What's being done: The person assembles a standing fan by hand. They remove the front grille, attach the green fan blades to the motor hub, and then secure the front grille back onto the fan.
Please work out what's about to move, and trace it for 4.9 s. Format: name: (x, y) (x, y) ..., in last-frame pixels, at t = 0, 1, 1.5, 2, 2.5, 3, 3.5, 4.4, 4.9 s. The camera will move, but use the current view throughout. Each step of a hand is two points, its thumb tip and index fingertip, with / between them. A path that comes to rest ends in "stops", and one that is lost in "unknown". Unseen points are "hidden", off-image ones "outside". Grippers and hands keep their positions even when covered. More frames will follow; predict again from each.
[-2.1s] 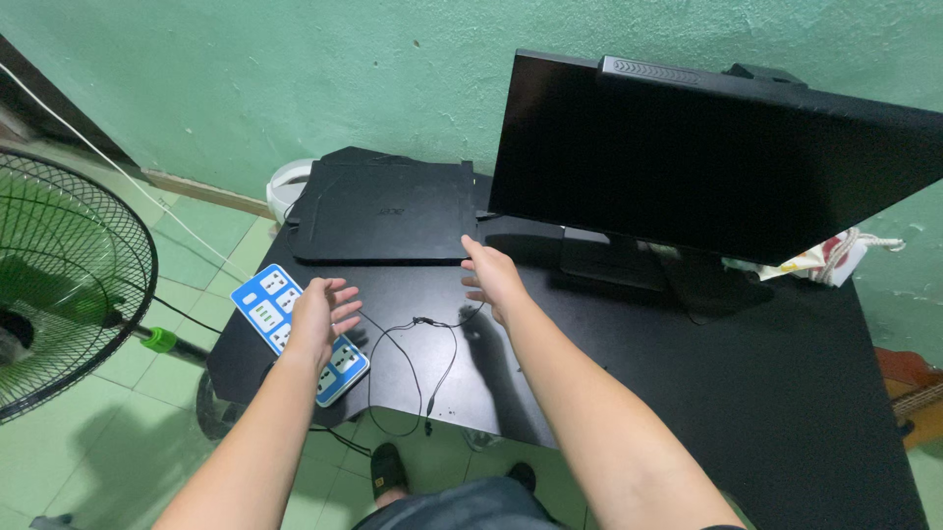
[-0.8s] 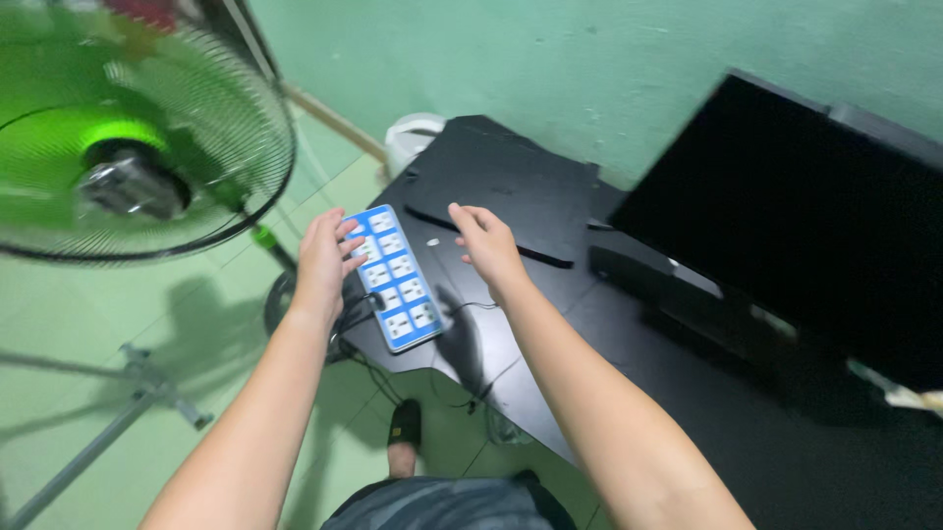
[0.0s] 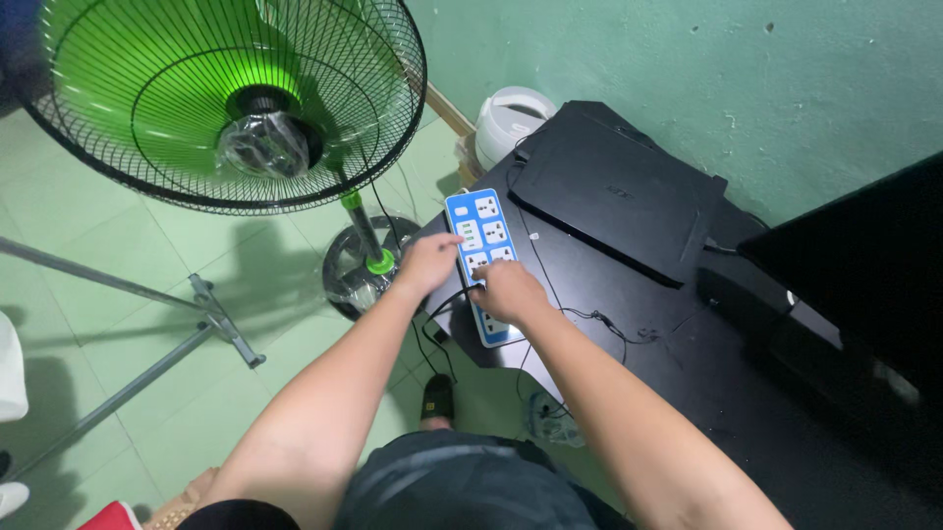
black wire front fan grille: (243, 103) (243, 103) (243, 103) (243, 103) (243, 103) (243, 103) (243, 103) (327, 118) (346, 121)
black power cord with plug: (477, 287) (515, 279) (599, 218) (579, 288) (586, 253) (611, 254) (600, 236) (432, 224) (432, 224)
black wired earphones: (597, 324) (597, 324) (597, 324) (597, 324) (576, 326) (619, 198) (594, 209) hidden hidden
black standing fan with rear grille: (287, 118) (287, 118) (287, 118) (287, 118) (287, 118) (287, 118) (287, 118) (287, 118) (294, 66)
left hand: (451, 246)/(459, 241) (462, 279)/(484, 267) (478, 294)/(484, 305) (512, 247)/(518, 244) (528, 230)/(528, 222) (535, 249)/(527, 246) (487, 227)/(480, 214) (18, 1)/(25, 1) outside/(64, 15)
right hand: (473, 296)/(473, 277) (510, 287)/(512, 277) (613, 216)/(615, 210) (595, 288)/(608, 288) (561, 343)/(565, 339) (649, 188)/(652, 193) (623, 213)/(628, 219) outside outside

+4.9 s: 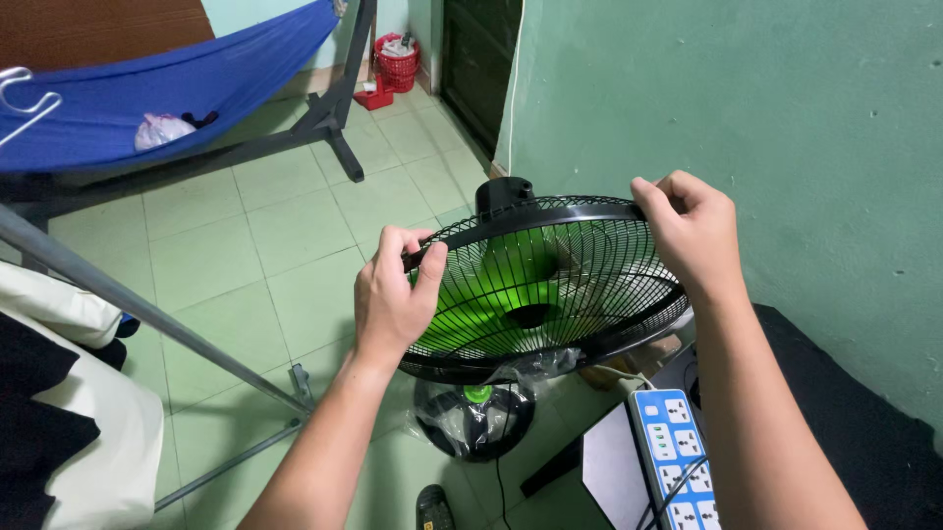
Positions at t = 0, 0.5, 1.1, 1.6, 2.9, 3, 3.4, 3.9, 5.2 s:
black wire front fan grille: (538, 297) (538, 299) (536, 302) (536, 303) (522, 314) (521, 318) (506, 320) stops
left hand: (439, 245)/(412, 250) (442, 247)/(413, 252) (437, 248)/(412, 255) (437, 248)/(411, 256) (425, 263)/(403, 266) (422, 267)/(401, 269) (403, 270)/(386, 273) (400, 272)/(383, 277) (491, 256)/(467, 229)
right hand: (641, 185)/(647, 210) (656, 189)/(653, 206) (656, 185)/(651, 211) (657, 188)/(653, 215) (658, 215)/(652, 232) (657, 221)/(651, 236) (635, 226)/(639, 239) (632, 227)/(635, 238) (621, 233)/(630, 248)

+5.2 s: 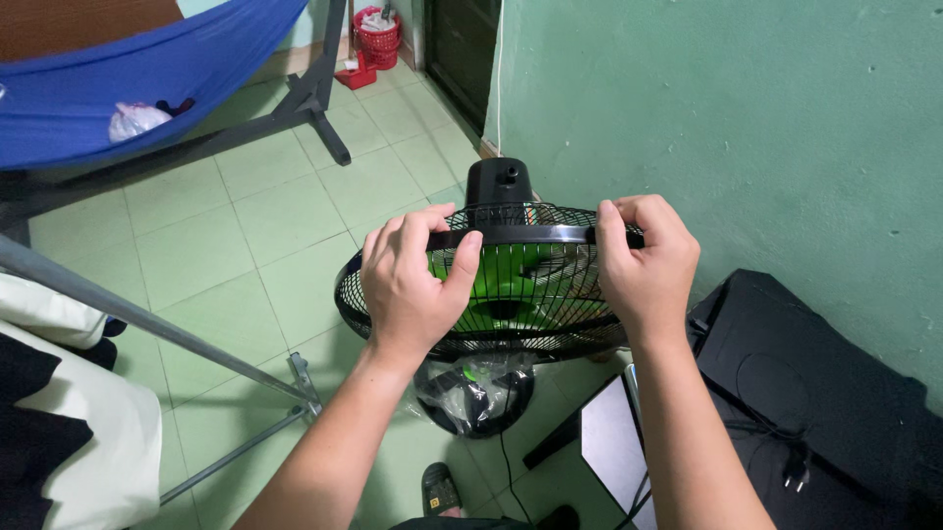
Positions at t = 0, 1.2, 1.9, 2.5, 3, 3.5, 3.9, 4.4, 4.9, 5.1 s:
black wire front fan grille: (494, 302) (489, 302) (487, 299) (490, 293) (490, 291) (507, 289) (505, 296) (504, 287) (498, 292) (497, 295)
black standing fan with rear grille: (501, 233) (497, 233) (495, 230) (492, 221) (498, 216) (505, 223) (517, 223) (521, 208) (513, 211) (512, 210)
left hand: (475, 236)/(449, 210) (461, 225)/(441, 230) (464, 204)/(443, 229) (463, 195)/(444, 219) (458, 195)/(442, 221) (467, 183)/(448, 202) (496, 200)/(463, 216) (475, 188)/(454, 209) (470, 184)/(444, 207) (466, 186)/(441, 209)
right hand: (608, 204)/(617, 219) (606, 205)/(614, 221) (600, 204)/(614, 220) (598, 187)/(629, 225) (611, 185)/(633, 234) (693, 223)/(692, 247) (679, 227)/(692, 266) (696, 228)/(678, 264) (717, 277)/(669, 290) (703, 265)/(667, 291)

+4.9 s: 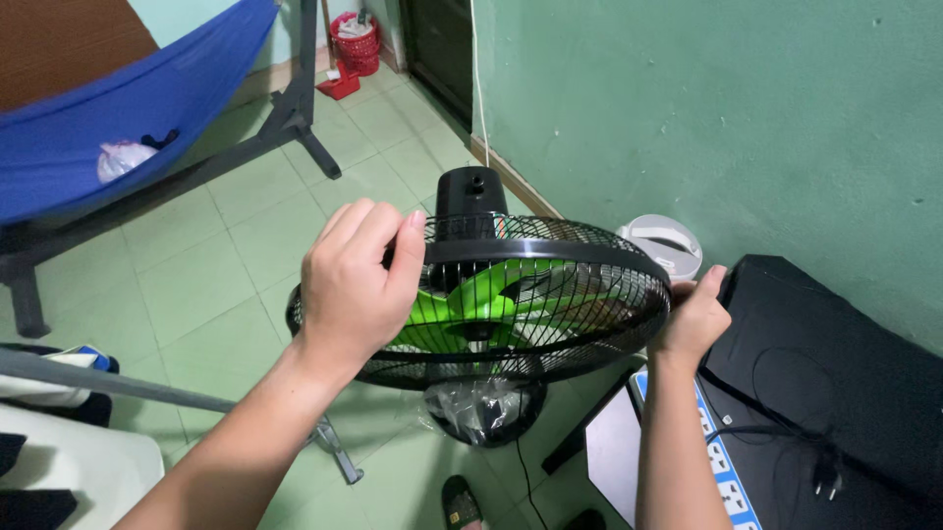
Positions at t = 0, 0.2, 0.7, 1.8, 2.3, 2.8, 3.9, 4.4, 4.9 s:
black wire front fan grille: (480, 319) (479, 320) (477, 313) (499, 332) (494, 319) (485, 326) (442, 335) (461, 406) outside
black standing fan with rear grille: (473, 241) (473, 242) (473, 242) (481, 248) (485, 242) (486, 249) (484, 258) stops
left hand: (420, 216)/(395, 245) (416, 219)/(392, 248) (419, 213)/(397, 241) (464, 227)/(443, 220) (528, 227)/(481, 224) (501, 225)/(465, 229) (463, 267)/(455, 251) (484, 371)/(447, 389) outside
right hand: (725, 272)/(673, 290) (708, 260)/(671, 291) (666, 314)/(640, 300) (529, 341)/(507, 328) (545, 341)/(519, 320) (568, 345)/(550, 323) (567, 348)/(550, 319) (598, 376)/(580, 380) outside

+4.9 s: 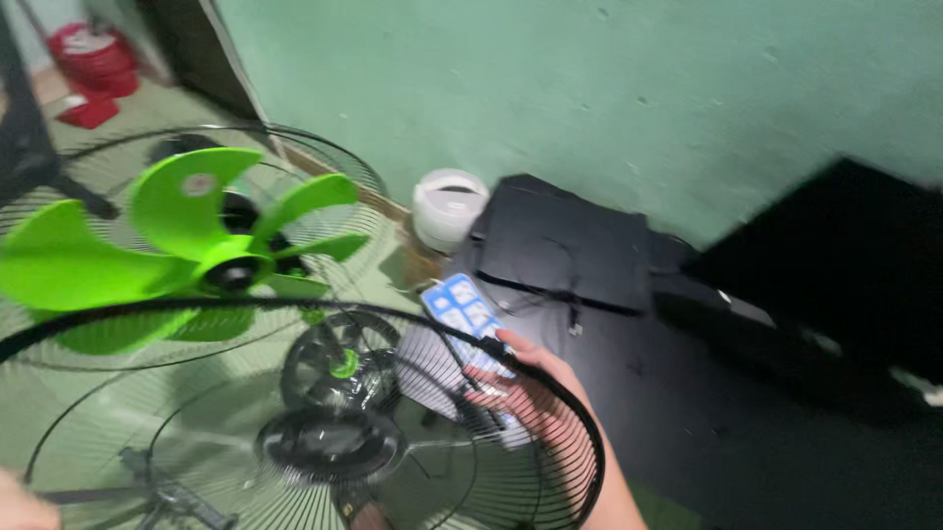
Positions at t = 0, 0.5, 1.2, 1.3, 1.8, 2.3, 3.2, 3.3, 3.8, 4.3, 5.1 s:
black wire front fan grille: (317, 442) (639, 423) (650, 414) (645, 414) (659, 412) (659, 412) (666, 418) (667, 414) (574, 340) stops
black blade hub cap: (233, 274) (233, 274) (233, 274) (233, 274) (233, 274) (233, 274) (233, 274) (233, 274) (233, 274) (233, 274) (3, 280)
black standing fan with rear grille: (228, 213) (228, 213) (228, 213) (228, 213) (228, 213) (228, 213) (228, 213) (228, 213) (228, 213) (228, 213) (175, 232)
left hand: (106, 463)/(99, 484) (439, 341)/(449, 340) (522, 353)/(516, 350) (521, 350)/(515, 345) (533, 328)/(513, 316) (268, 342)/(276, 333) (541, 390)/(545, 398) (540, 385)/(543, 391) (433, 316)/(436, 312) (176, 307)/(202, 318) (156, 286)/(199, 298)
right hand: (518, 352)/(492, 334) (782, 453)/(784, 398) (772, 438)/(767, 429) (764, 438)/(764, 428) (706, 361)/(742, 341) (478, 330)/(485, 295) (569, 429)/(573, 421) (569, 417)/(570, 409) (496, 347)/(494, 333) (222, 325)/(235, 318) (162, 304)/(210, 303)

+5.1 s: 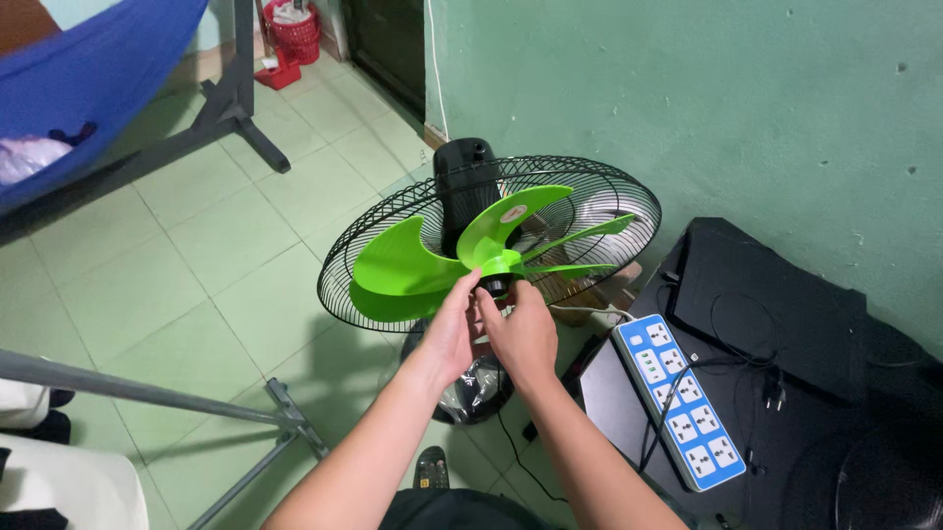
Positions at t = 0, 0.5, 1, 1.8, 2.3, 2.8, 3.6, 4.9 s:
left hand: (472, 274)/(492, 292) (495, 273)/(501, 281) (490, 272)/(497, 287) (473, 279)/(495, 299) stops
right hand: (479, 294)/(507, 302) (483, 299)/(507, 303) (482, 297)/(503, 308) (482, 297)/(503, 312) (487, 297)/(498, 311) (494, 293)/(489, 315) (485, 296)/(493, 302) (484, 296)/(508, 293)

